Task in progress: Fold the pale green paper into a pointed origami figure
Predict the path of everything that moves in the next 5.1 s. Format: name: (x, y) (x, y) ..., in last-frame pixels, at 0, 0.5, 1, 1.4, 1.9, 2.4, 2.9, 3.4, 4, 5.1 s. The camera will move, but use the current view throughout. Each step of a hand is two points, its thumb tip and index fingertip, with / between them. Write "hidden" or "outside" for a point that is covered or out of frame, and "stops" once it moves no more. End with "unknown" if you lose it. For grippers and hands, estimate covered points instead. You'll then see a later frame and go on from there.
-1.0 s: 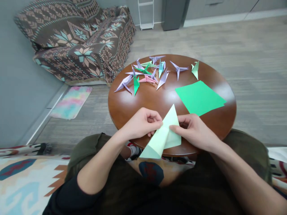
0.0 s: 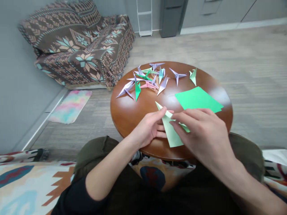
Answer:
pale green origami paper: (172, 127) (161, 122) (173, 127) (176, 129) (176, 126) (172, 127) (172, 124) (175, 124) (178, 128) (170, 139)
left hand: (168, 108)/(178, 115) (154, 111)/(161, 114) (167, 120)/(161, 116) (167, 120)/(159, 120) (154, 109)/(147, 111) (167, 117)/(164, 122) (160, 110)/(158, 116) (161, 116)/(158, 111) (160, 120)/(154, 123) (166, 119)/(163, 121)
right hand: (176, 119)/(173, 123) (165, 119)/(166, 122) (174, 121)/(176, 124) (178, 122)/(186, 128) (179, 122)/(188, 128) (177, 123)/(185, 128) (176, 122)/(183, 128) (178, 122)/(185, 127) (181, 124)/(189, 130) (170, 131)/(171, 138)

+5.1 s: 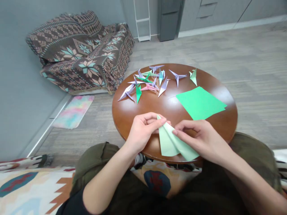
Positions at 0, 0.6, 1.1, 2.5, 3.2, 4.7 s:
left hand: (168, 120)/(165, 122) (170, 124)/(168, 124) (168, 124)/(166, 124) (173, 130)/(173, 128) (172, 130)/(170, 126) (159, 112)/(158, 115)
right hand: (172, 132)/(174, 140) (175, 131)/(177, 140) (173, 133)/(177, 141) (174, 134)/(179, 143) (174, 134)/(179, 142) (176, 136)/(182, 145)

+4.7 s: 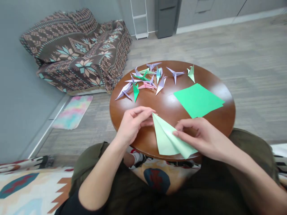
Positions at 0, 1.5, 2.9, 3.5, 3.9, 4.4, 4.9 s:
pale green origami paper: (170, 138) (171, 141) (176, 152) (175, 144) (175, 147) (173, 119) (162, 130)
left hand: (155, 110)/(155, 114) (168, 139)/(168, 135) (151, 127)/(150, 130) (174, 137)/(170, 135) (165, 135)/(162, 134) (173, 124)/(171, 115) (166, 126)/(164, 119)
right hand: (173, 134)/(179, 143) (172, 135)/(178, 142) (174, 147)/(186, 152) (173, 140)/(182, 143) (172, 142)/(181, 146) (173, 122)/(173, 123) (172, 120)/(174, 122)

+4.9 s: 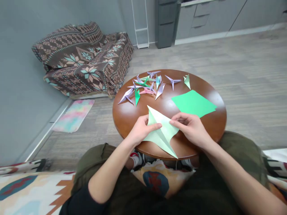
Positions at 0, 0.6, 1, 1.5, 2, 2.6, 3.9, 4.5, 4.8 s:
pale green origami paper: (161, 130) (164, 120) (167, 114) (153, 92) (145, 95) (142, 96) (142, 93) (148, 94) (151, 96)
left hand: (164, 127)/(162, 121) (149, 109)/(149, 106) (157, 118)/(156, 112) (143, 90)/(141, 88) (137, 88)/(136, 91) (137, 89)/(142, 86) (141, 87)/(142, 87) (139, 91)/(137, 91) (140, 94)/(137, 96)
right hand: (169, 121)/(171, 124) (179, 109)/(181, 110) (180, 109)/(181, 108) (170, 88)/(170, 88) (147, 94)/(150, 100) (144, 113)/(136, 94) (146, 90)/(147, 92) (152, 93)/(155, 93) (154, 90)/(158, 92)

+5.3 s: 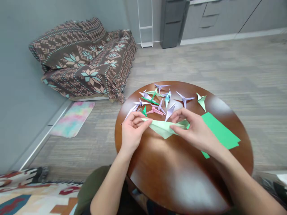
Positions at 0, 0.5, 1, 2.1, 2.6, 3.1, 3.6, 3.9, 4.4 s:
pale green origami paper: (165, 128) (165, 134) (164, 135) stops
left hand: (153, 121)/(145, 118) (153, 119)/(149, 120) (157, 122)/(156, 122) (161, 125)/(160, 125) (159, 124)/(157, 124) (153, 121)/(151, 122) (153, 121)/(152, 122) (152, 120)/(150, 122) (143, 115)/(143, 117)
right hand: (171, 125)/(172, 122) (165, 129)/(168, 136) stops

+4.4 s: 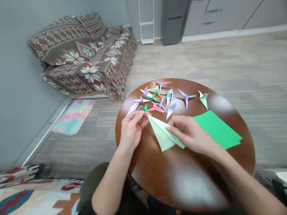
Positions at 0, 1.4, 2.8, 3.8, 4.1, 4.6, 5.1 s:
pale green origami paper: (165, 133) (166, 134) (166, 140) (167, 140) (165, 140) (165, 138) (156, 130)
left hand: (145, 112)/(145, 115) (166, 128)/(165, 127) (162, 135)/(160, 135) (158, 135)/(158, 132) (163, 137)/(161, 135) (141, 118)/(140, 122) (163, 124)/(162, 120)
right hand: (166, 127)/(171, 134) (166, 127)/(170, 135) (165, 133)/(169, 139) (165, 133)/(170, 139) (165, 134)/(170, 140) (165, 132)/(171, 138) (160, 133)/(157, 128)

